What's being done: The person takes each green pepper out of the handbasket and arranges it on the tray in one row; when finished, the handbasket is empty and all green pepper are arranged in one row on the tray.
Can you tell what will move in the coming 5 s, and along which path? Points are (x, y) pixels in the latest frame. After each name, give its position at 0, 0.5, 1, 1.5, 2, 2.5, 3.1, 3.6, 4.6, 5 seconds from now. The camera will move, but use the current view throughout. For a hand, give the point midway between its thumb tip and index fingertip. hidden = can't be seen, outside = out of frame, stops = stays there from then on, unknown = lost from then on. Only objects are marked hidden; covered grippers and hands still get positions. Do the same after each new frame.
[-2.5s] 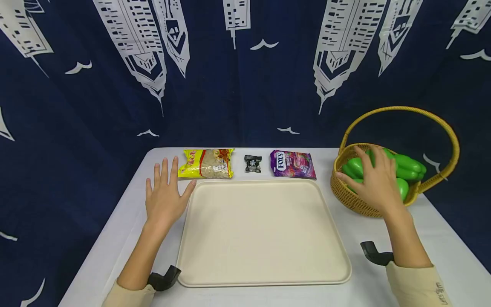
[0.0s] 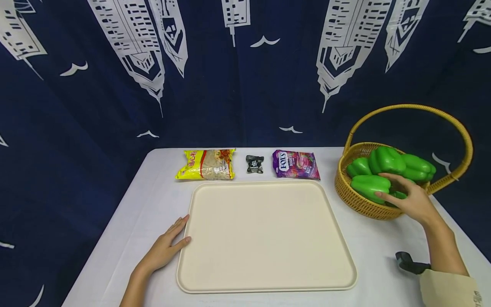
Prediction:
green bell pepper: (371, 188) (370, 186) (374, 180) (366, 175) (319, 178) (252, 192) (240, 200) (204, 200) (194, 202) (194, 202)
right hand: (386, 182) (384, 184) (382, 177) (368, 172) (320, 177) (255, 192) (244, 197) (210, 197) (206, 196) (278, 171)

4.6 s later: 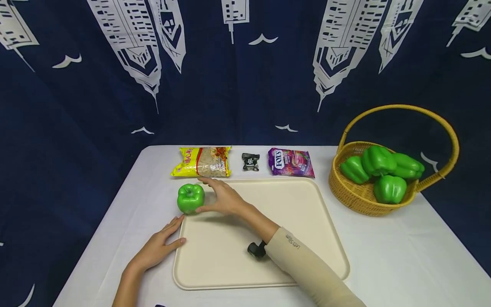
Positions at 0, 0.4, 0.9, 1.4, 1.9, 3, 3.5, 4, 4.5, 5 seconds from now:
green bell pepper: (378, 160) (378, 160) (379, 159) (378, 159) (381, 159) (350, 166) (310, 168) (255, 187) (220, 196) (216, 195)
left hand: (190, 227) (190, 231) (190, 238) stops
right hand: (203, 193) (275, 169) (379, 156) (385, 160) (389, 160) (355, 163) (313, 166) (258, 182) (224, 193) (218, 192)

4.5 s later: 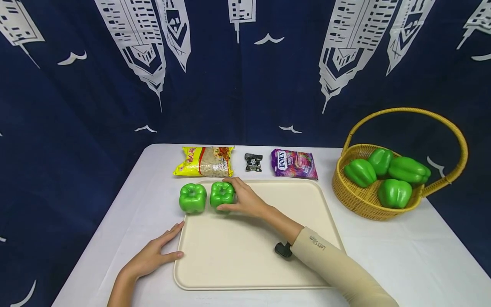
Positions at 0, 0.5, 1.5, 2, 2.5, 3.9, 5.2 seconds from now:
green bell pepper: (360, 172) (360, 172) (360, 172) (360, 172) (360, 171) (363, 169) (281, 179)
right hand: (226, 193) (221, 193) (309, 168) (366, 156) (366, 158) (374, 169) (288, 176)

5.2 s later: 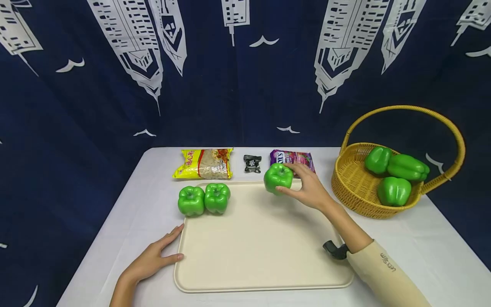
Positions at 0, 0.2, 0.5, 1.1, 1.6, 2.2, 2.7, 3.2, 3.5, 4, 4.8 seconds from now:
green bell pepper: (278, 179) (264, 188) (252, 197) (247, 197) (242, 198) stops
right hand: (286, 176) (270, 186) (259, 193) unknown

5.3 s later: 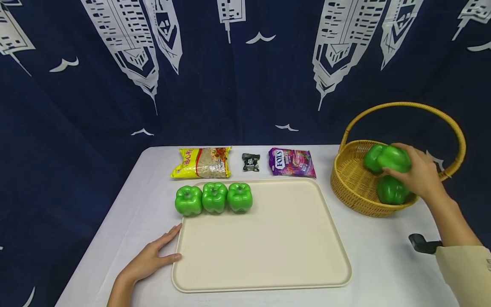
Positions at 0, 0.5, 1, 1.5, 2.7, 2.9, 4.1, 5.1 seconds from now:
green bell pepper: (394, 159) (367, 167) (334, 173) (311, 181) (268, 197) stops
green bell pepper: (394, 189) (394, 189) (394, 189) (394, 189) (394, 189) (394, 189) (394, 189) (384, 187)
right hand: (395, 155) (369, 164) (345, 172) (318, 180) (270, 197) (271, 195) (351, 174) (387, 175)

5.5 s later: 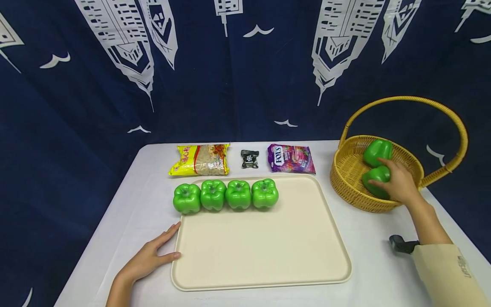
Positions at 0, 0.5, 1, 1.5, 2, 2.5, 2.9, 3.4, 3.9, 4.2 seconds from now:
green bell pepper: (377, 182) (374, 180) (374, 179) (373, 172) (365, 165) (343, 159) (306, 182) (291, 191) stops
right hand: (379, 169) (376, 168) (377, 171) (381, 166) (372, 162) (352, 161) (314, 182) (297, 190) stops

